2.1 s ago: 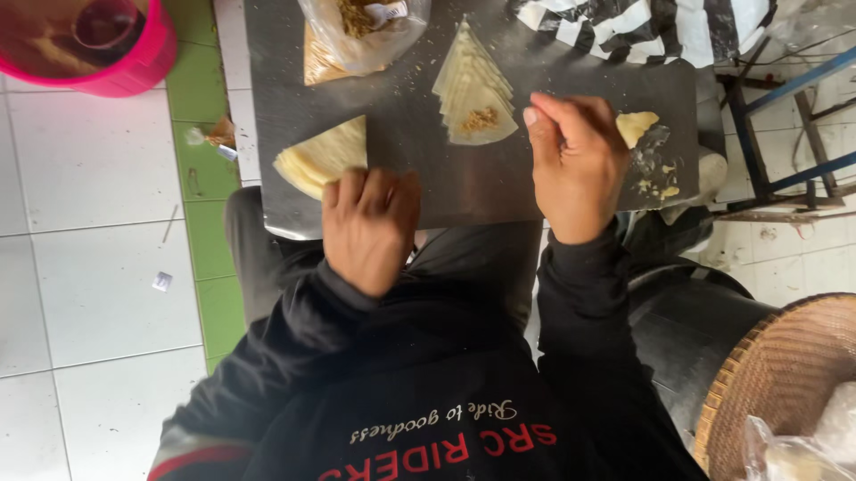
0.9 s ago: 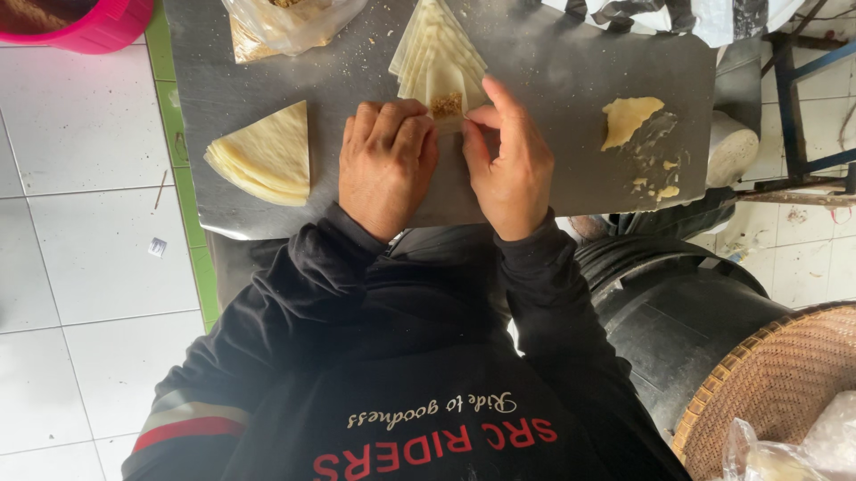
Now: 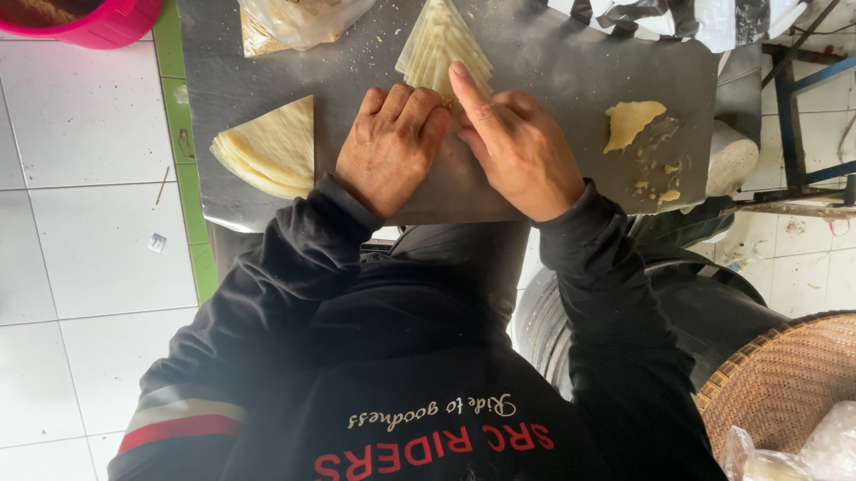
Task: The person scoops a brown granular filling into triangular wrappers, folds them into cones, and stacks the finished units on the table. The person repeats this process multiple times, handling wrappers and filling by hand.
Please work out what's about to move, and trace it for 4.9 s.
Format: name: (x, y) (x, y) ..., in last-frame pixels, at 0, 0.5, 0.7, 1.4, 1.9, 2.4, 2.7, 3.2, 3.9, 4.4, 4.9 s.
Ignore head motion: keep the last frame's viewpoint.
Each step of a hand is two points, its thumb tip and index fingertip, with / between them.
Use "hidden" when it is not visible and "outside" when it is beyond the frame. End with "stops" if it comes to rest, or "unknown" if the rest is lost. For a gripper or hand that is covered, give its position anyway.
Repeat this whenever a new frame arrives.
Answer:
triangular pastry wrapper: (441, 77) (441, 71) (441, 71) (450, 70) (446, 75) (448, 70) (448, 68) (446, 67) (444, 64) (439, 56) (439, 65)
left hand: (430, 129)/(437, 113) (426, 115)/(442, 98) (426, 109)/(437, 95) (427, 96)/(436, 80) (427, 94)/(436, 79) (435, 99)/(433, 89) (437, 95)/(433, 81) (437, 90)/(435, 83) (441, 80)/(435, 76) (429, 79)/(427, 68) (450, 163)/(436, 115)
right hand: (463, 135)/(458, 63) (470, 114)/(450, 46) (479, 107)/(445, 47) (466, 81)/(450, 32) (462, 99)/(447, 40) (464, 95)/(448, 38) (463, 95)/(442, 49) (462, 89)/(446, 36) (461, 82)/(442, 33) (462, 83)/(445, 42) (462, 109)/(434, 66)

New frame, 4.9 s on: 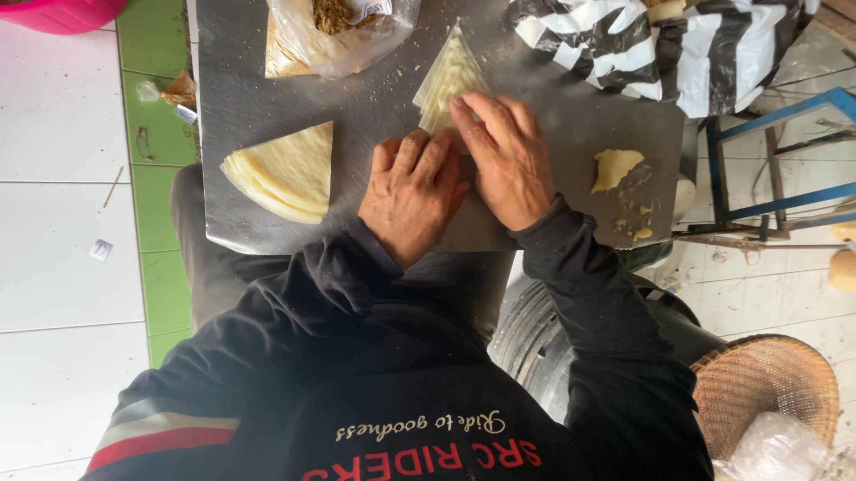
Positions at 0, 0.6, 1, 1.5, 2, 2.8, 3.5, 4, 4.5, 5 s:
triangular pastry wrapper: (457, 96) (462, 71) (456, 68) (614, 5) hidden hidden hidden hidden hidden hidden
small plastic scoop: (373, 8) (373, 8) (373, 8) (373, 8) (373, 8) outside outside (476, 89) (472, 131) (471, 125)
right hand: (476, 140)/(455, 98) (505, 72)/(473, 11) (481, 79)/(470, 26) (642, 37)/outside outside outside outside (489, 88)/(485, 74) (498, 132)/(484, 115) (502, 135)/(484, 118)

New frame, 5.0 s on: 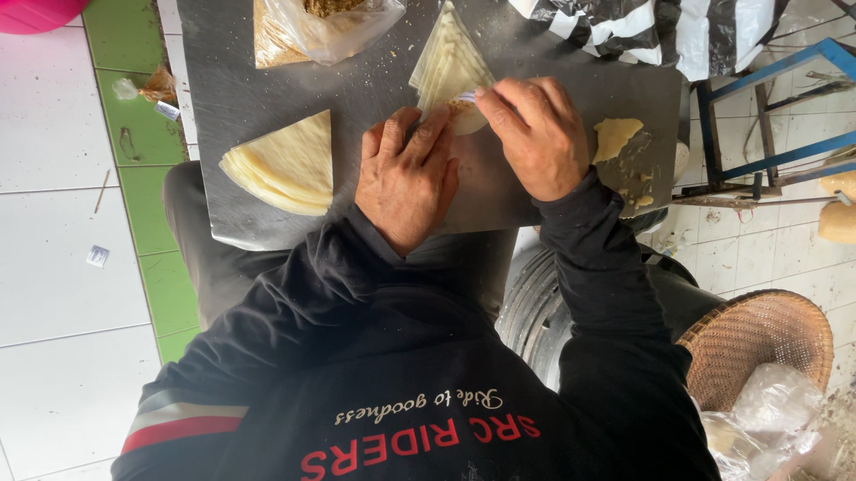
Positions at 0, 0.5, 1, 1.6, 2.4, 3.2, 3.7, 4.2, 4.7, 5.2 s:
small plastic scoop: (465, 98) (479, 93) outside outside hidden hidden hidden hidden hidden hidden
left hand: (451, 164)/(449, 120) (451, 164)/(451, 123) (450, 160)/(445, 128) (435, 149)/(431, 123) (435, 131)/(431, 126) (451, 123)/(451, 96) (448, 131)/(460, 97) (461, 136)/(479, 104) (450, 139)/(487, 90) (456, 117)/(486, 77)
right hand: (497, 106)/(479, 89) (507, 104)/(495, 80) outside outside (497, 120)/(523, 72) (480, 123)/(520, 68) (479, 125)/(509, 71) (481, 123)/(507, 75) (479, 136)/(502, 72) (473, 139)/(498, 53)

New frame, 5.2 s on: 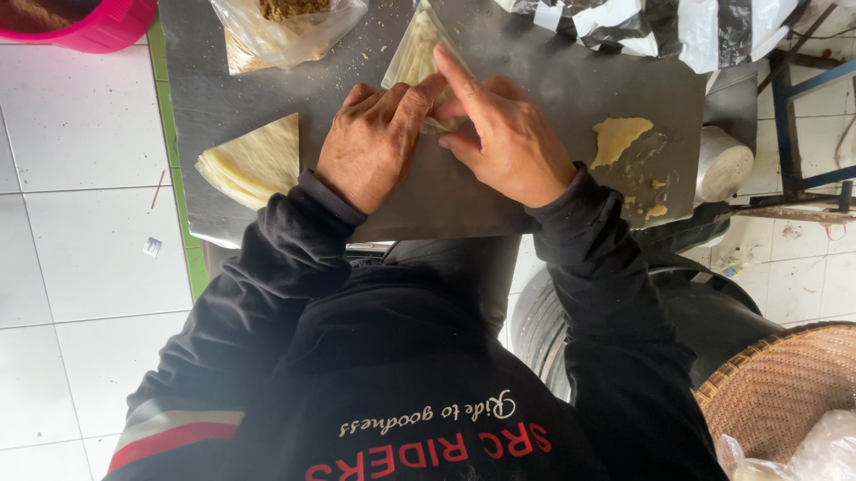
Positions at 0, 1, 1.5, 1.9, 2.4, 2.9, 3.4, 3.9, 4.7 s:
left hand: (418, 117)/(439, 75) (414, 91)/(423, 64) (420, 89)/(421, 73) (421, 95)/(429, 59) (414, 80)/(412, 61) (416, 84)/(414, 55) (419, 87)/(409, 62) (411, 81)/(404, 42) (415, 71)/(395, 23)
right hand: (445, 141)/(444, 48) (442, 91)/(407, 16) (436, 111)/(422, 38) (441, 97)/(425, 29) (441, 89)/(427, 25) (456, 81)/(420, 38) (442, 100)/(423, 49) (441, 85)/(421, 33) (448, 75)/(410, 32)

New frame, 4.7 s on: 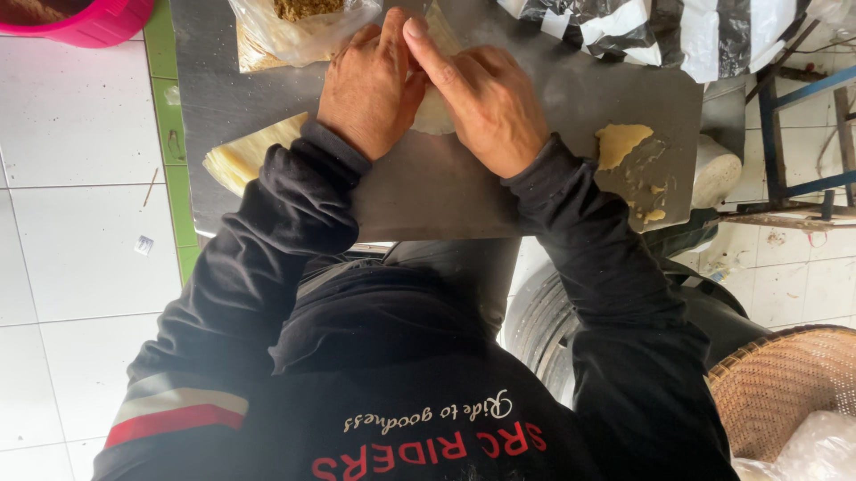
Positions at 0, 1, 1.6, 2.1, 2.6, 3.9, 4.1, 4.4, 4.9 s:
triangular pastry wrapper: hidden (431, 51) (425, 40) (421, 31) outside hidden hidden hidden hidden
small plastic scoop: hidden hidden outside outside outside outside outside outside (443, 59)
left hand: (420, 72)/(403, 24) (414, 152)/(421, 111) (410, 156)/(416, 120) (412, 154)/(414, 114) (421, 158)/(415, 127) (418, 172)/(416, 141) (417, 174)/(415, 143) (416, 173)/(416, 140) (411, 158)/(411, 132)
right hand: (454, 76)/(422, 32) (450, 95)/(413, 39) (408, 56)/outside (439, 39)/outside outside outside outside outside (458, 56)/(457, 44)

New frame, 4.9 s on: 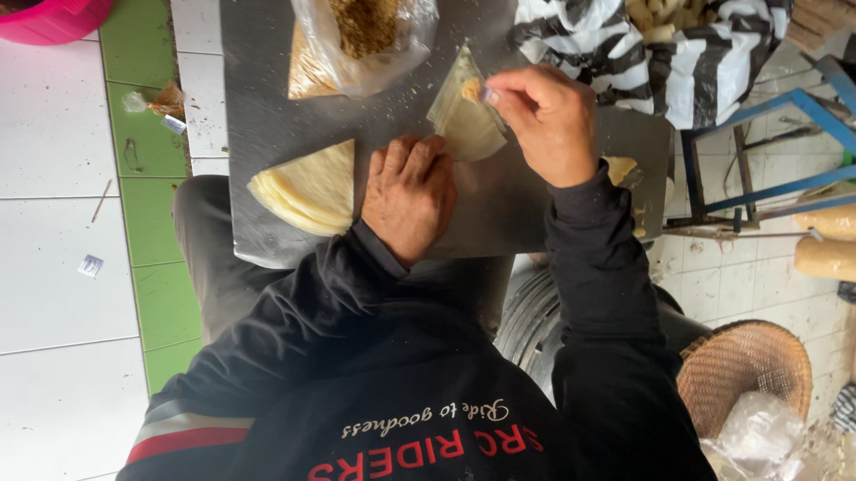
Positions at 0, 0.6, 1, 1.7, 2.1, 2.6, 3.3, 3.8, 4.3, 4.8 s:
small plastic scoop: (480, 91) (475, 126) (481, 126) (498, 124) (490, 130) (483, 81) hidden hidden hidden hidden
left hand: (445, 178)/(449, 155) (450, 176)/(457, 145) (448, 178)/(455, 145) (444, 179)/(453, 146) (460, 161)/(475, 118) (440, 166)/(448, 135) (439, 151)/(436, 147) (441, 148)/(435, 146) (450, 153)/(455, 126) (453, 145)/(457, 109)
right hand: (494, 90)/(495, 79) (496, 142)/(487, 123) (501, 144)/(492, 125) (501, 144)/(498, 129) (499, 147)/(492, 136) (499, 95)/(505, 73) (515, 82)/(521, 49) (500, 145)/(529, 109) (491, 147)/(535, 103) (479, 149)/(519, 101)

